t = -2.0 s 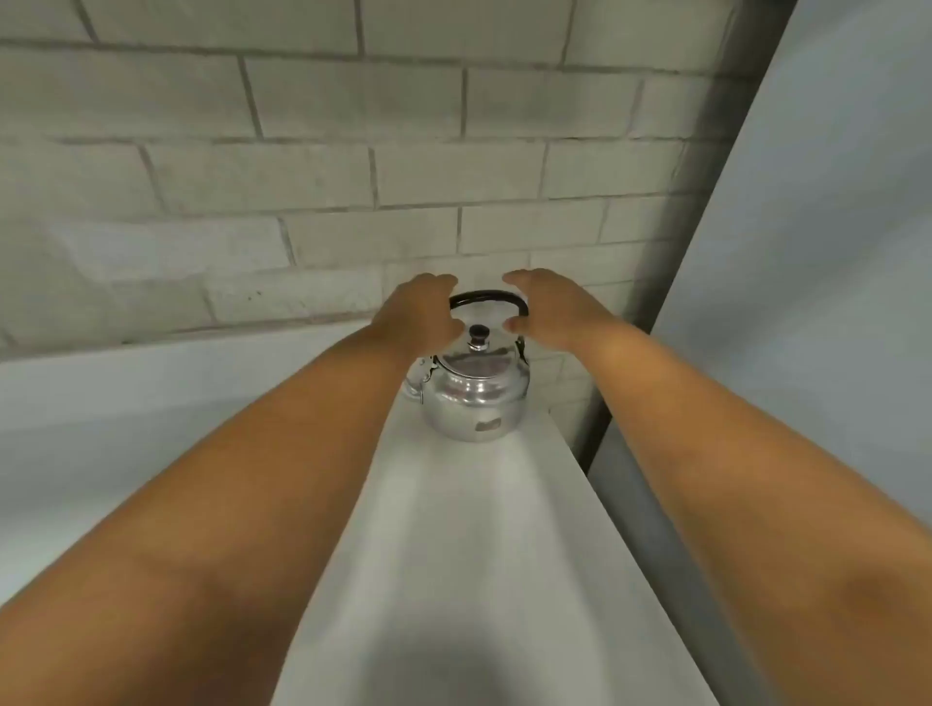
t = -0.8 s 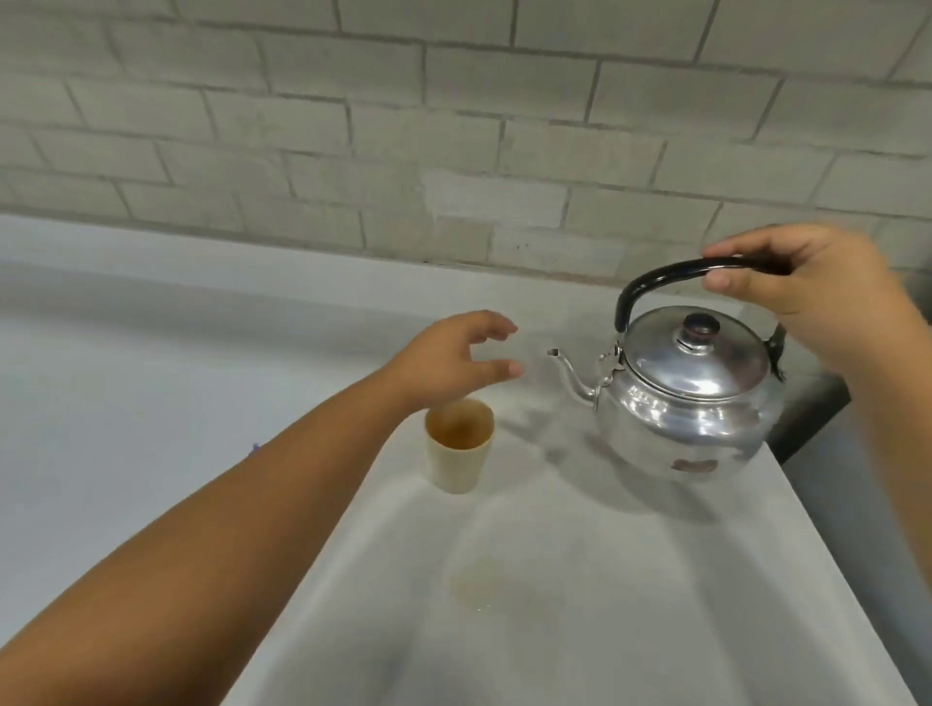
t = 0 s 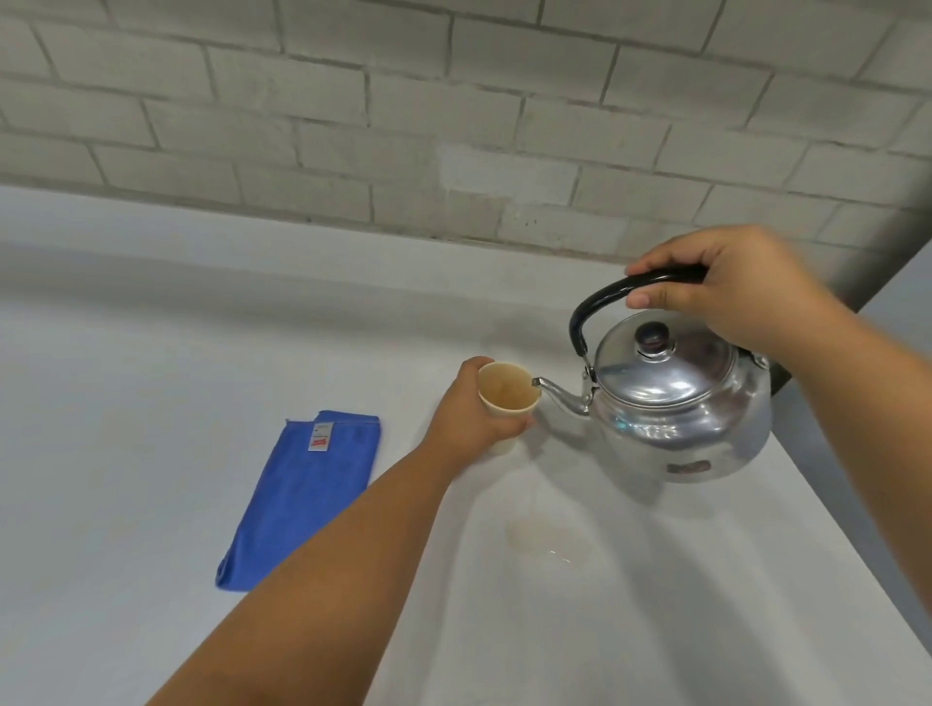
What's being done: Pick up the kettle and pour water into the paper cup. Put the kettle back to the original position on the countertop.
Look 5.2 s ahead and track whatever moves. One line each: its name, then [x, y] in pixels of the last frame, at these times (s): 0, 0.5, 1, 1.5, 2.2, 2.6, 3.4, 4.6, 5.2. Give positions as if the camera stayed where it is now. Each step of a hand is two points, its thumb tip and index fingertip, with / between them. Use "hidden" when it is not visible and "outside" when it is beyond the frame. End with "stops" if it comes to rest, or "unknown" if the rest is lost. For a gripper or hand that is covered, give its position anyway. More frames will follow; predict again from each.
silver kettle with black handle: [676, 399] [672, 399] [675, 392] [677, 391] [682, 390] [679, 394] [713, 380] [683, 316] [668, 328]
left hand: [534, 419]/[498, 364] [533, 420]/[501, 365] [534, 418]/[502, 365] [535, 421]/[503, 364] [533, 422]/[502, 365] [533, 423]/[500, 365] [716, 282]/[712, 269] [685, 242]/[682, 251] [646, 258]/[644, 236]
right hand: [621, 302]/[625, 273] [610, 302]/[606, 271] [607, 298]/[602, 268] [603, 297]/[599, 265] [600, 299]/[595, 265] [618, 299]/[616, 272] [743, 287]/[749, 264] [735, 258]/[712, 254] [676, 269]/[671, 234]

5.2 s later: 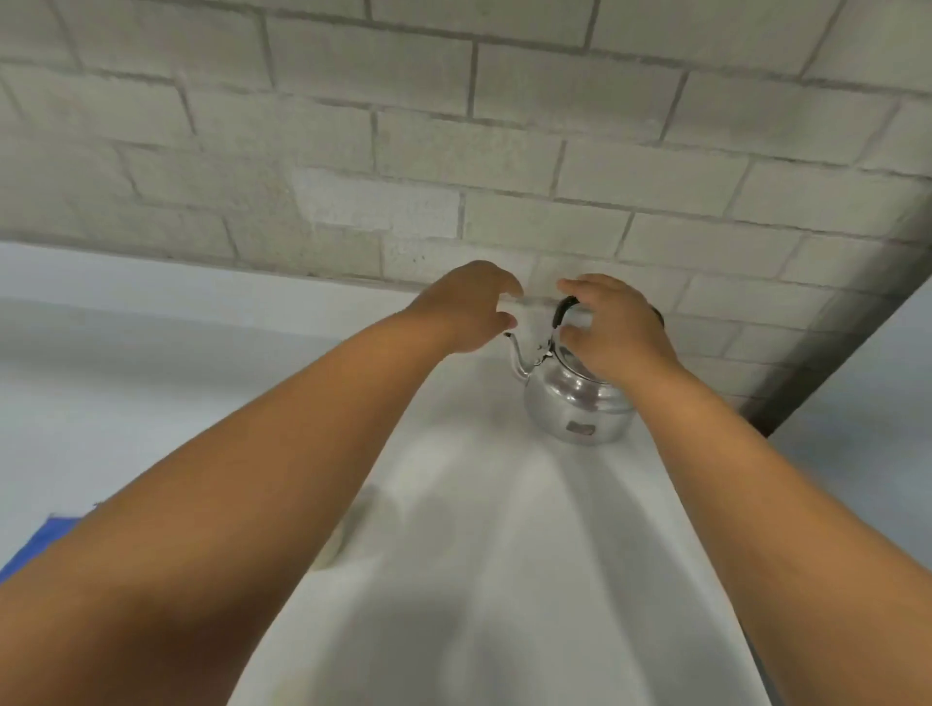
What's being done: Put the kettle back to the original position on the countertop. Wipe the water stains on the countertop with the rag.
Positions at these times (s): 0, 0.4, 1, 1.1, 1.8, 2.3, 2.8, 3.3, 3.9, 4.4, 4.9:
blue rag: [39, 543] [39, 543] [55, 623] [49, 642] outside outside outside outside outside outside outside
left hand: [515, 314]/[521, 283] [164, 516]/[170, 487] outside/[20, 612] outside/[23, 645] outside/[292, 703] [122, 617]/[143, 536] [122, 617]/[143, 536] [122, 613]/[142, 535] [122, 608]/[143, 535] stops
right hand: [562, 326]/[560, 280] [189, 434]/[180, 397] [73, 578]/[41, 593] [59, 597]/[28, 614] [394, 694]/[486, 640] [370, 662]/[405, 593] [344, 655]/[371, 592] [201, 684]/[244, 604] outside/[200, 615] outside/[166, 614] outside/[326, 643]

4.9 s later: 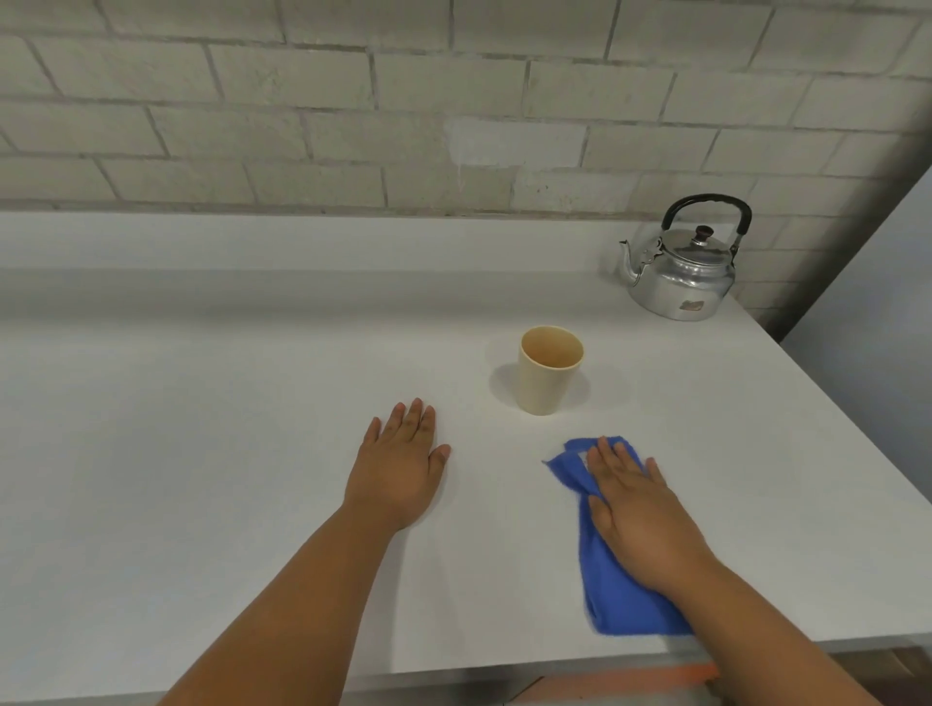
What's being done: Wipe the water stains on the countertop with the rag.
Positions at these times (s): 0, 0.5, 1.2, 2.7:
blue rag: [612, 544] [521, 535] [534, 521] [398, 452]
left hand: [441, 441]/[426, 402] [440, 442]/[424, 402] [552, 600]/[560, 581] [409, 515]/[399, 519]
right hand: [594, 489]/[593, 440] [485, 474]/[503, 431] [520, 456]/[510, 447] [393, 405]/[382, 374]

